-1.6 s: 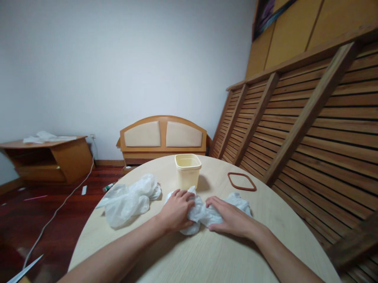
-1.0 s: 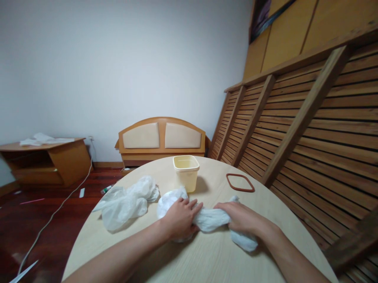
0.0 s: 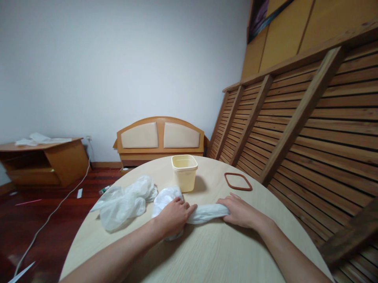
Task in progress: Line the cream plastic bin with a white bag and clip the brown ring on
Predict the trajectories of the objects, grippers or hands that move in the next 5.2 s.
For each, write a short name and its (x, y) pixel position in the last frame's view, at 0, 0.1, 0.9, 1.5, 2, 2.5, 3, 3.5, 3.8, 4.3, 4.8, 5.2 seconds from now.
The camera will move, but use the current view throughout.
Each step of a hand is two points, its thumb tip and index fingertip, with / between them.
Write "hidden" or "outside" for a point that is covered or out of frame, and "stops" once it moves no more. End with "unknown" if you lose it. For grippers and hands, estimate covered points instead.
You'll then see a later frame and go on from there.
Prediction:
white plastic bag with crumpled paper inside: (198, 214) (198, 212) (200, 209) (200, 206) (203, 212) (203, 212) (204, 209) (208, 214) (209, 215) (209, 215) (208, 215) (204, 217)
left hand: (184, 218)/(196, 209) (183, 217)/(193, 209) (192, 214)/(195, 205) (195, 213)/(193, 202) (191, 212)/(201, 203) (191, 212)/(199, 203) (197, 218)/(198, 219) (202, 231)/(201, 228) (201, 233)/(199, 232) (202, 234)/(199, 233) (200, 223)/(198, 203) (198, 224)/(199, 216)

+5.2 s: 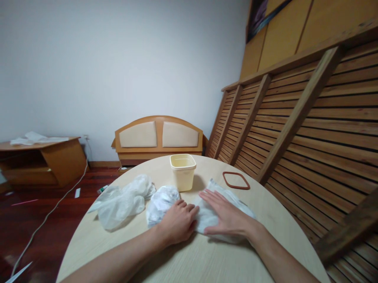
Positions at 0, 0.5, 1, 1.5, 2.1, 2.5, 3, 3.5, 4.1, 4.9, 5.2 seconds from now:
white plastic bag with crumpled paper inside: (202, 215) (204, 216) (203, 214) (202, 214) (205, 216) (200, 212) (166, 227) (168, 225) (169, 236) (170, 234) (173, 235)
left hand: (196, 222)/(197, 215) (195, 221)/(201, 215) (191, 220)/(197, 215) (194, 214)/(201, 208) (196, 222)/(205, 200) (206, 221)/(199, 221) (193, 187)/(189, 200) (186, 180)/(191, 180) (187, 204)/(198, 194) (193, 209)/(192, 206) (195, 209)/(196, 189)
right hand: (206, 233)/(199, 195) (212, 226)/(206, 212) (238, 220)/(230, 205) (215, 232)/(207, 210) (216, 219)/(209, 214) (232, 207)/(222, 209) (211, 204)/(208, 195) (210, 200)/(195, 188) (200, 208)/(192, 206) (201, 203)/(196, 194) (201, 195)/(205, 185)

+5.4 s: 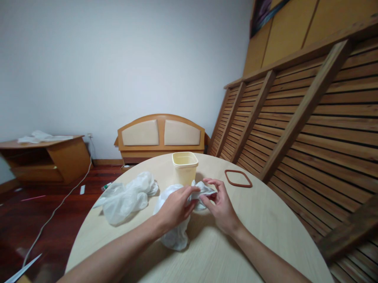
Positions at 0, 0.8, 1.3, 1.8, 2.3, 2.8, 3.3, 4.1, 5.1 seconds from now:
white plastic bag with crumpled paper inside: (177, 232) (177, 231) (176, 230) (176, 228) (177, 225) (177, 231) (177, 230) (199, 222) (196, 210)
left hand: (195, 201)/(199, 193) (194, 199)/(195, 195) (196, 198)/(198, 198) (198, 195)/(199, 200) (199, 197)/(193, 197) (199, 206)/(205, 203) (197, 203)/(195, 200) (198, 219)/(194, 190) (192, 228)/(194, 193)
right hand: (201, 195)/(207, 184) (202, 195)/(198, 192) (201, 197)/(203, 194) (202, 195)/(197, 195) (198, 200)/(194, 196) (200, 203)/(194, 202) (199, 197)/(196, 201) (213, 201)/(207, 195) (203, 225)/(194, 201)

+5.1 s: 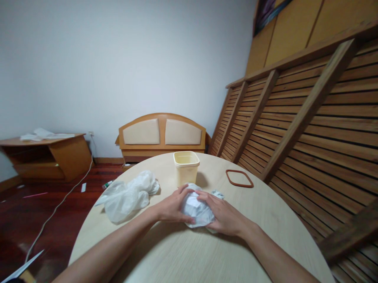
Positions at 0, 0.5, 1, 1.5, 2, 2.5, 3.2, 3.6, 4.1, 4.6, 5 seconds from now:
white plastic bag with crumpled paper inside: (197, 209) (199, 210) (198, 214) (205, 215) (210, 214) (211, 215) (208, 218) (213, 213) (244, 206) (254, 201) (254, 198)
left hand: (193, 227)/(196, 192) (195, 219)/(196, 192) (197, 229)/(202, 195) (203, 232)/(209, 200) (199, 224)/(209, 201) (198, 225)/(211, 201) (197, 228)/(210, 207) (191, 215)/(200, 199) (194, 217)/(198, 206) stops
right hand: (204, 225)/(195, 200) (210, 221)/(199, 197) (209, 233)/(195, 193) (206, 227)/(199, 192) (210, 222)/(202, 190) (213, 220)/(201, 190) (198, 222)/(193, 191) (206, 210)/(199, 194) (232, 192)/(232, 184) (242, 186)/(246, 181) (243, 184)/(250, 178)

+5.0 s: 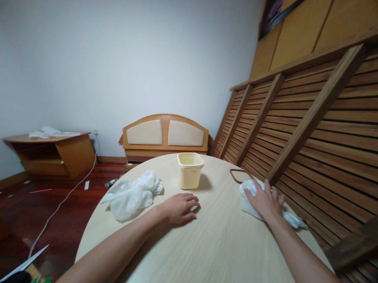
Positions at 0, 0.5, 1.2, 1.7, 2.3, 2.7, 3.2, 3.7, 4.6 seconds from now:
empty translucent white plastic bag: (133, 196) (134, 193) (164, 211) (168, 212) (175, 206) (187, 218) (202, 212) (207, 211) (190, 199)
left hand: (196, 217)/(201, 207) (155, 184)/(154, 173) (183, 199)/(183, 186) (179, 210)/(183, 193) (182, 191)/(184, 182) (199, 196)/(199, 192) (191, 187)/(191, 189) (199, 202)/(215, 194) (179, 171)/(179, 173)
right hand: (248, 187)/(255, 181) (216, 198)/(215, 186) (191, 224)/(187, 212) (196, 219)/(195, 213) (204, 195)/(203, 196) (209, 181)/(203, 182) (218, 159)/(216, 159) (211, 159)/(210, 160) (213, 175)/(213, 176)

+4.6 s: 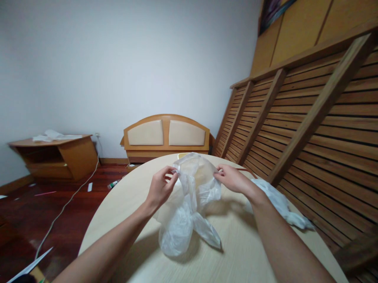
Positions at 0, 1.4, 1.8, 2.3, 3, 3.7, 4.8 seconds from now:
empty translucent white plastic bag: (189, 201) (199, 214) (185, 207) (188, 198) (198, 196) (194, 197) (213, 191)
left hand: (178, 173)/(178, 174) (172, 167)/(172, 171) (162, 163)/(162, 167) (157, 162)/(157, 166) (161, 162)/(160, 167) (154, 162)/(157, 163) (179, 151)/(180, 154)
right hand: (214, 175)/(213, 177) (199, 187)/(197, 178) (211, 211)/(212, 205) (234, 181)/(229, 177) (237, 170)/(232, 170) (234, 169)/(235, 171) (264, 147)/(268, 147)

